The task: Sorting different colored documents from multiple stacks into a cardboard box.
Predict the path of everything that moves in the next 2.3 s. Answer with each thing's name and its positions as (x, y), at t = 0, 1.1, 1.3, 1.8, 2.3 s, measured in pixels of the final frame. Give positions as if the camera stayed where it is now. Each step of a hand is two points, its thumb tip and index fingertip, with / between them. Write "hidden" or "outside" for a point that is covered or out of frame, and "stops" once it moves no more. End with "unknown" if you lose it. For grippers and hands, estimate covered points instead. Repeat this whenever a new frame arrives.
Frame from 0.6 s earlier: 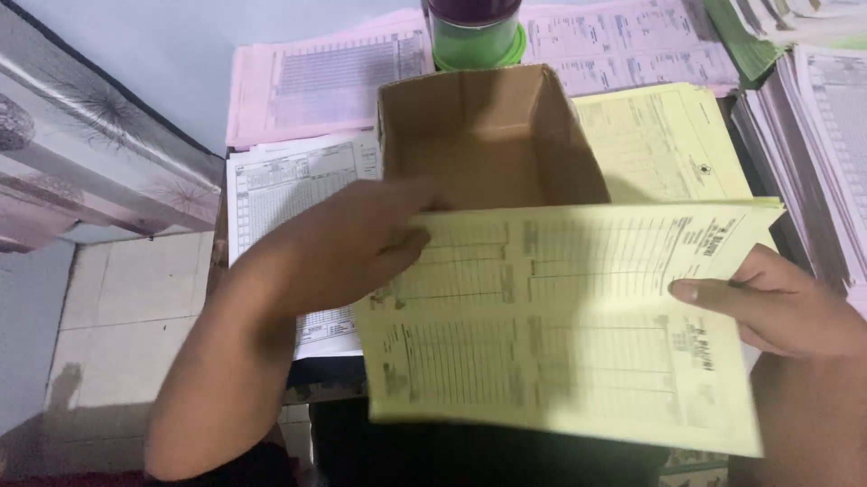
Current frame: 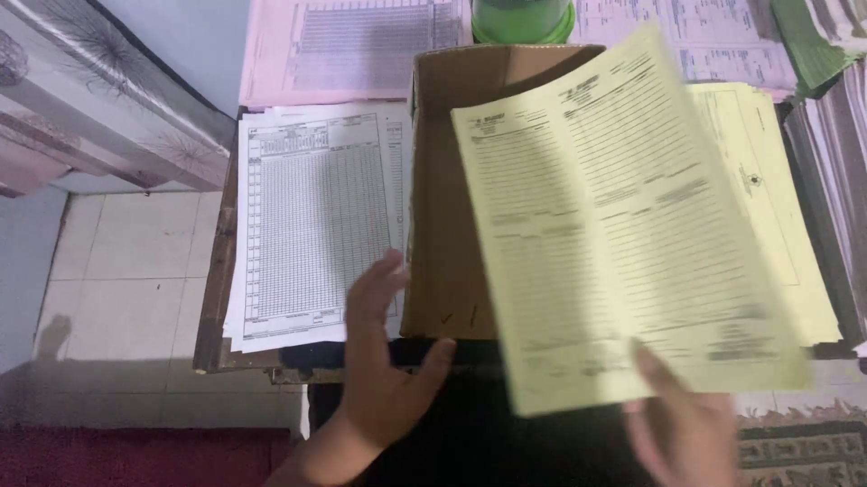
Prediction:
yellow printed receipt forms: (607, 230) (511, 214) stops
left hand: (441, 336)/(403, 271) (435, 309)/(411, 254) (433, 325)/(387, 259) (458, 343)/(443, 295) (567, 426)/(564, 399)
right hand: (637, 367)/(636, 390) (566, 378)/(539, 372) (757, 365)/(779, 354) (772, 320)/(759, 273) (813, 232)/(832, 234)

